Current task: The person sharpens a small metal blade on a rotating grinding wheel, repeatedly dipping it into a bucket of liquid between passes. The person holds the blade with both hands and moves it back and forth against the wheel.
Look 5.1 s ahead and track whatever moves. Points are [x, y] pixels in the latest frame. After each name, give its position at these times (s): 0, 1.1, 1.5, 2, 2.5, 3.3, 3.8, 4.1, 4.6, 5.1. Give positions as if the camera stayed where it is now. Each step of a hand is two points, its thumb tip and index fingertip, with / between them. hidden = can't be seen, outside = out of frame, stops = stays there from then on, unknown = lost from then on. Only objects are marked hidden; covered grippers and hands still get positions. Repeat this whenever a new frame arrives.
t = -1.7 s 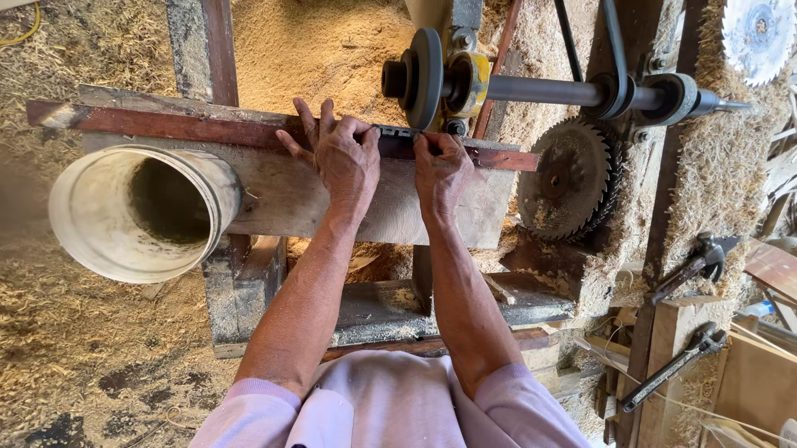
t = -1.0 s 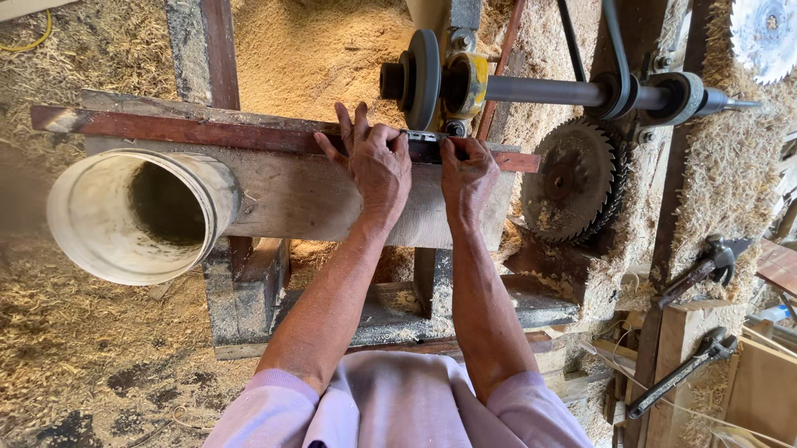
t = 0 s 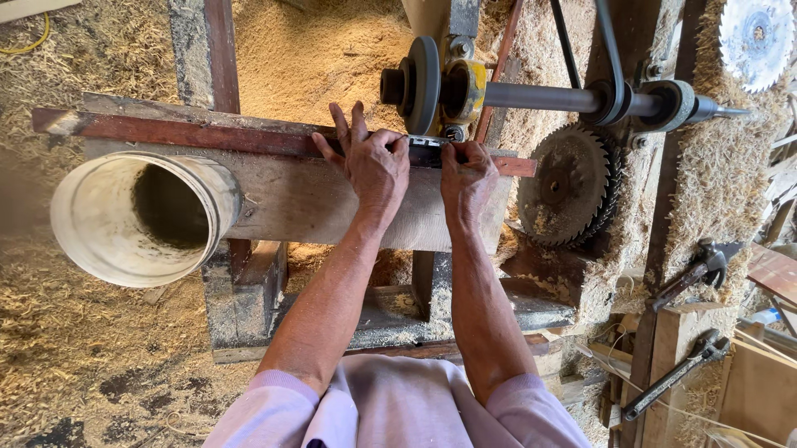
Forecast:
small metal blade: [426, 142] [398, 139] [418, 141] [436, 142] [434, 141] [375, 134] [368, 252] [317, 267] [287, 254] [258, 242]
left hand: [408, 139]/[399, 147] [378, 137]/[373, 144] [400, 138]/[394, 145] [415, 139]/[412, 151] [416, 140]/[408, 150] [354, 128]/[350, 136] [330, 265]/[316, 271] [271, 294]/[248, 294] [246, 318]/[240, 317] [285, 267]/[282, 249]
right hand: [449, 144]/[450, 154] [422, 140]/[423, 147] [444, 145]/[446, 149] [458, 146]/[462, 152] [455, 146]/[457, 155] [399, 143]/[402, 143] [403, 242]/[415, 233] [349, 271]/[355, 259] [160, 181]/[166, 179] [295, 236]/[288, 232]

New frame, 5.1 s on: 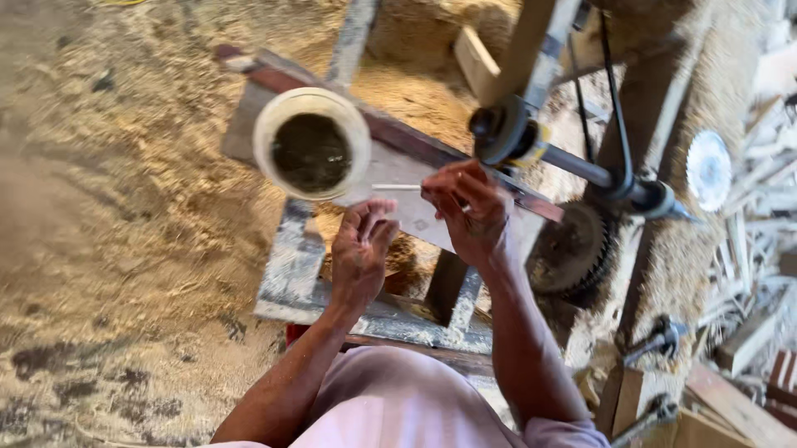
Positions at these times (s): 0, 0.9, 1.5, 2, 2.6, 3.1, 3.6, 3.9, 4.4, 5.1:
small metal blade: [401, 187] [488, 172] [485, 173] [465, 163] [465, 165] [475, 169] [486, 173] [490, 175] [490, 176] [469, 165]
left hand: [389, 224]/[385, 211] [475, 164]/[472, 166] [474, 167]/[466, 169] [452, 157]/[444, 159] [453, 157]/[445, 160] [462, 162]/[455, 165] [473, 166]/[466, 170] [478, 165]/[472, 173] [478, 169]/[472, 176] [455, 158]/[449, 161]
right hand: [433, 190]/[430, 184] [503, 180]/[505, 177] [502, 180]/[502, 183] [482, 171]/[482, 177] [483, 173]/[484, 176] [494, 178]/[494, 180] [504, 183]/[503, 184] [507, 184]/[507, 186] [507, 185]/[507, 188] [487, 174]/[487, 176]

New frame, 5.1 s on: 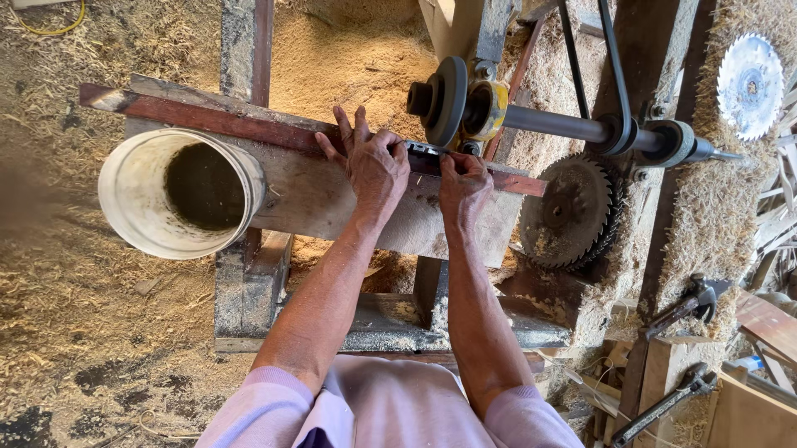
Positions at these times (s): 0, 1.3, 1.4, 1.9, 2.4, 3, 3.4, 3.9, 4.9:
small metal blade: [423, 148] hidden hidden [314, 284] [379, 293] [409, 247] [437, 164] [449, 156] [428, 150]
left hand: [403, 145]/[398, 149] [303, 260]/[313, 253] [302, 253]/[309, 246] [300, 290]/[289, 276] [354, 306]/[338, 315] [387, 249]/[376, 246] [412, 161]/[410, 162] [429, 151]/[425, 157] [411, 144]/[405, 148]
right hand: [447, 155]/[449, 156] [233, 167]/[251, 169] [230, 174]/[246, 176] [353, 277]/[342, 277] [410, 278]/[417, 266] [431, 242]/[436, 236] [457, 175]/[460, 173] [473, 164]/[474, 163] [456, 156]/[457, 157]

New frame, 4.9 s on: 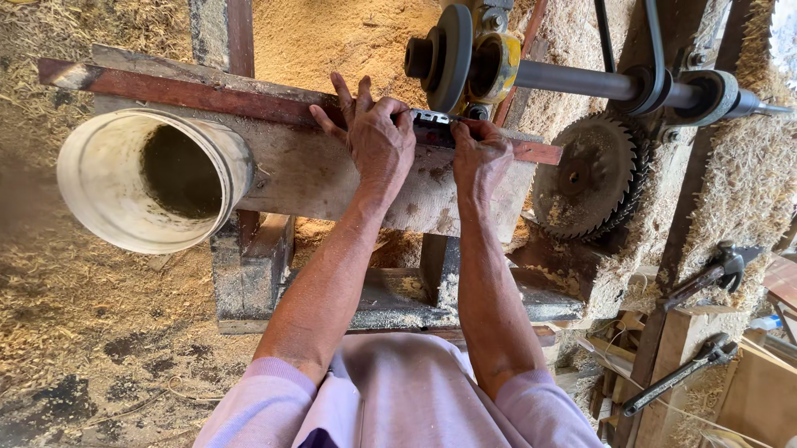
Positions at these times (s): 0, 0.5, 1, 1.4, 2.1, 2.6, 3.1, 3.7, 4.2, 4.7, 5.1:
small metal blade: [431, 117] [413, 114] [420, 114] [430, 116] [445, 118] [459, 121] [462, 122] [459, 121] [432, 118] [415, 115] [390, 108]
left hand: [412, 111]/[405, 115] [392, 111]/[384, 114] [399, 112]/[391, 118] [406, 112]/[402, 120] [422, 115]/[417, 123] [434, 115]/[431, 127] [441, 116]/[435, 130] [437, 116]/[430, 124] [412, 114]/[407, 120] [392, 112]/[387, 114] [367, 105]/[365, 104]
right hand: [462, 122]/[463, 123] [442, 120]/[444, 123] [448, 120]/[451, 120] [457, 122]/[459, 122] [472, 124]/[473, 123] [486, 128]/[486, 127] [490, 128]/[489, 130] [484, 128]/[485, 130] [460, 123]/[459, 124] [439, 124]/[443, 121] [419, 119]/[423, 115]

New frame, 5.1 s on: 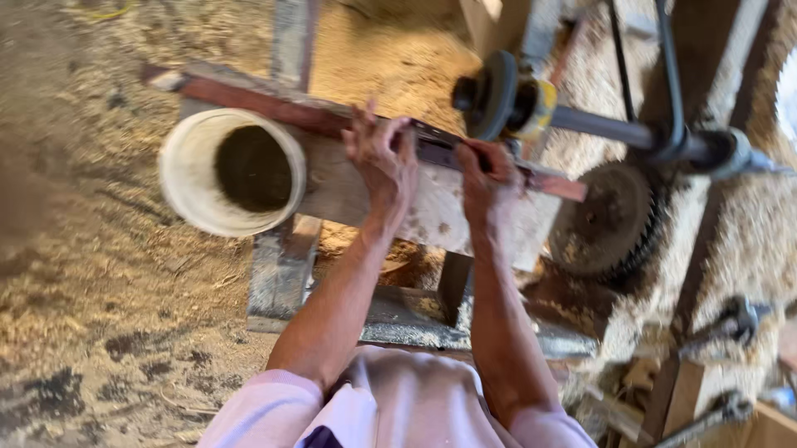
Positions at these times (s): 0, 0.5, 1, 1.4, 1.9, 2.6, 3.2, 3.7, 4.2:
small metal blade: [435, 133] [251, 178] [286, 205] [315, 228] [390, 292] [436, 240] [479, 151] [488, 153] [490, 153]
left hand: [413, 129]/[412, 128] [364, 270]/[361, 245] [336, 251]/[341, 242] [334, 238]/[327, 215] [361, 302]/[344, 309] [411, 241]/[400, 235] [459, 144]/[456, 146] [469, 149]/[462, 151] [471, 148]/[463, 154]
right hand: [460, 146]/[464, 142] [251, 157]/[231, 147] [271, 148]/[271, 150] [325, 234]/[319, 234] [429, 282]/[434, 266] [454, 244]/[461, 239] [499, 162]/[503, 157] [513, 162]/[512, 162] [515, 161]/[512, 163]

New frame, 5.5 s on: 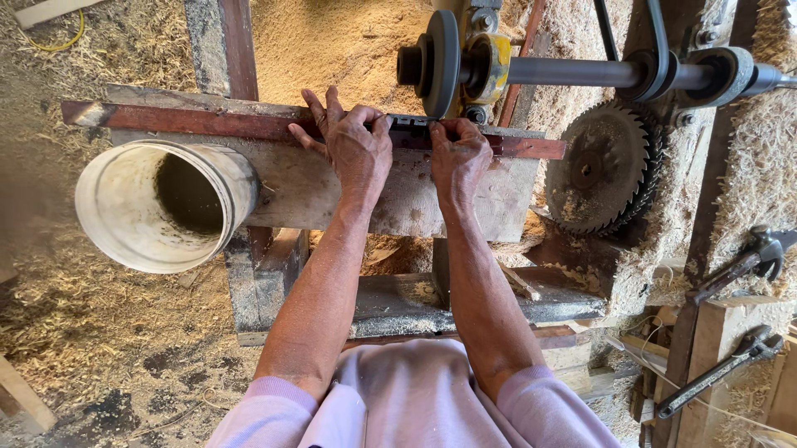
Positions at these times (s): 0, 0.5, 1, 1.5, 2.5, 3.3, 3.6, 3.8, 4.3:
small metal blade: [410, 121] [407, 122] [420, 121] [439, 123] [462, 124] [446, 124] [436, 123] [428, 124] [409, 121]
left hand: [385, 119]/[384, 127] [382, 117]/[378, 125] [396, 119]/[392, 129] [416, 121]/[411, 129] [440, 123]/[435, 130] [425, 125]/[418, 129] [413, 122]/[407, 126] [407, 122]/[401, 125] [385, 117]/[379, 121]
right hand: [436, 122]/[438, 130] [433, 123]/[437, 126] [449, 123]/[451, 124] [467, 125]/[466, 128] [488, 127]/[487, 130] [471, 133]/[469, 132] [460, 132]/[459, 131] [454, 133]/[453, 130] [432, 131]/[434, 126]

